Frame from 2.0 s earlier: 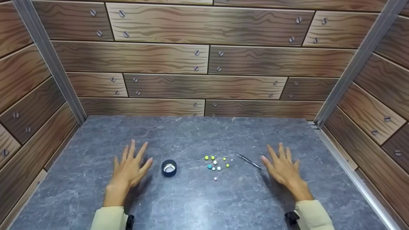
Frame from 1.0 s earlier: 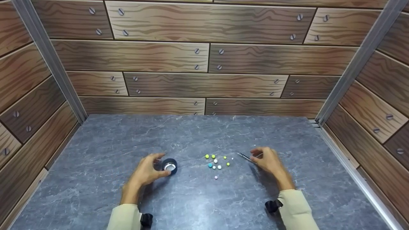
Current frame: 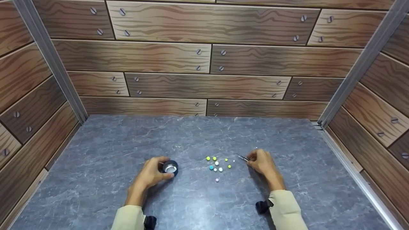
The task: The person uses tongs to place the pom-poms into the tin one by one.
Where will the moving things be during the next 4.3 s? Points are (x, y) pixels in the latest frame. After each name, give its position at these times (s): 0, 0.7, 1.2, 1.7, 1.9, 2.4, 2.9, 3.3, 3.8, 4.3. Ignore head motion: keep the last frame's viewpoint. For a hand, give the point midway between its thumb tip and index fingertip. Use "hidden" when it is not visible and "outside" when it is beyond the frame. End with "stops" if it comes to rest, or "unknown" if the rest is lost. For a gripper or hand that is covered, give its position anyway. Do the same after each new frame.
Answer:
metal tweezers: (246, 159) (247, 160) (244, 157) (236, 161) (233, 162) (226, 163) (224, 164) stops
right hand: (253, 163) (254, 164) (251, 161) (241, 163) (237, 164) (230, 165) stops

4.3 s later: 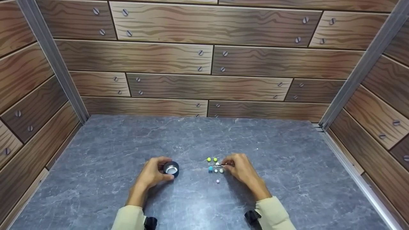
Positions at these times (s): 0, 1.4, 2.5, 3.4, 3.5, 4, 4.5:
metal tweezers: (223, 165) (203, 162) (188, 164) (198, 161) (200, 160) (212, 159) (221, 158)
teal pom-pom: (210, 168) (190, 164) (175, 167) stops
right hand: (229, 167) (210, 163) (195, 165) (203, 163) (205, 163) (216, 161) (226, 160)

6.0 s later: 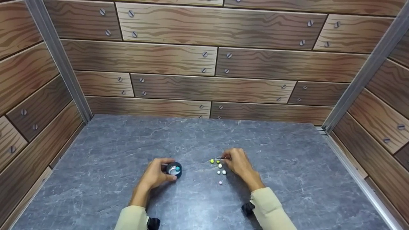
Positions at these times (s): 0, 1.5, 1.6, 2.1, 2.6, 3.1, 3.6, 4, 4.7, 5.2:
metal tweezers: (223, 159) (220, 158) (218, 159) (213, 161) (207, 163) (202, 163) (195, 164) (192, 164) stops
yellow pom-pom: (212, 161) (207, 161) (206, 161) (201, 163) (196, 165) (190, 166) (183, 166) (180, 167) stops
right hand: (229, 161) (224, 161) (224, 161) (219, 163) (213, 165) (207, 165) (201, 166) (198, 166) stops

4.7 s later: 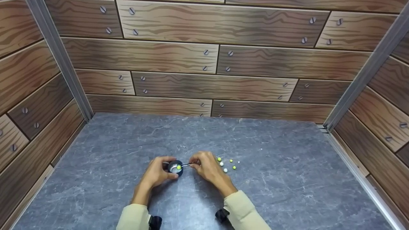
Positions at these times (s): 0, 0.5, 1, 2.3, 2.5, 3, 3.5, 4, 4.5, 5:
metal tweezers: (191, 164) (192, 164) (194, 164) (219, 158) (222, 158) (228, 157) stops
right hand: (197, 166) (198, 166) (200, 165) (223, 161) (227, 160) (232, 159) (235, 159) stops

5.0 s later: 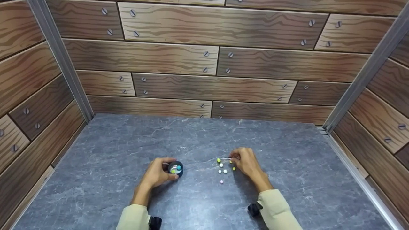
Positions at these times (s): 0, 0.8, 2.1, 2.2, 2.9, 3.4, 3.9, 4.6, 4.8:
metal tweezers: (229, 158) (225, 157) (212, 160) (211, 161) (205, 161) (200, 162) (195, 163) stops
yellow pom-pom: (219, 160) (213, 159) (199, 162) (198, 163) (192, 163) (187, 165) (182, 166) (177, 171) (177, 171)
right hand: (236, 161) (231, 160) (218, 163) (217, 162) (211, 163) (206, 164) (201, 165) stops

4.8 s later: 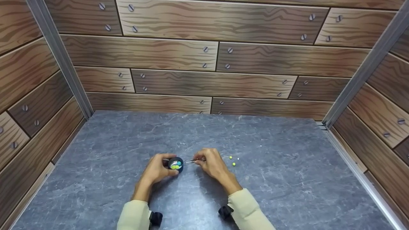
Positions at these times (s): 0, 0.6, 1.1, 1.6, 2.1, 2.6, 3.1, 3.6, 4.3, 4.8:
metal tweezers: (194, 160) (211, 157) (224, 158) (232, 158) stops
right hand: (201, 162) (216, 159) (229, 159) (237, 160) stops

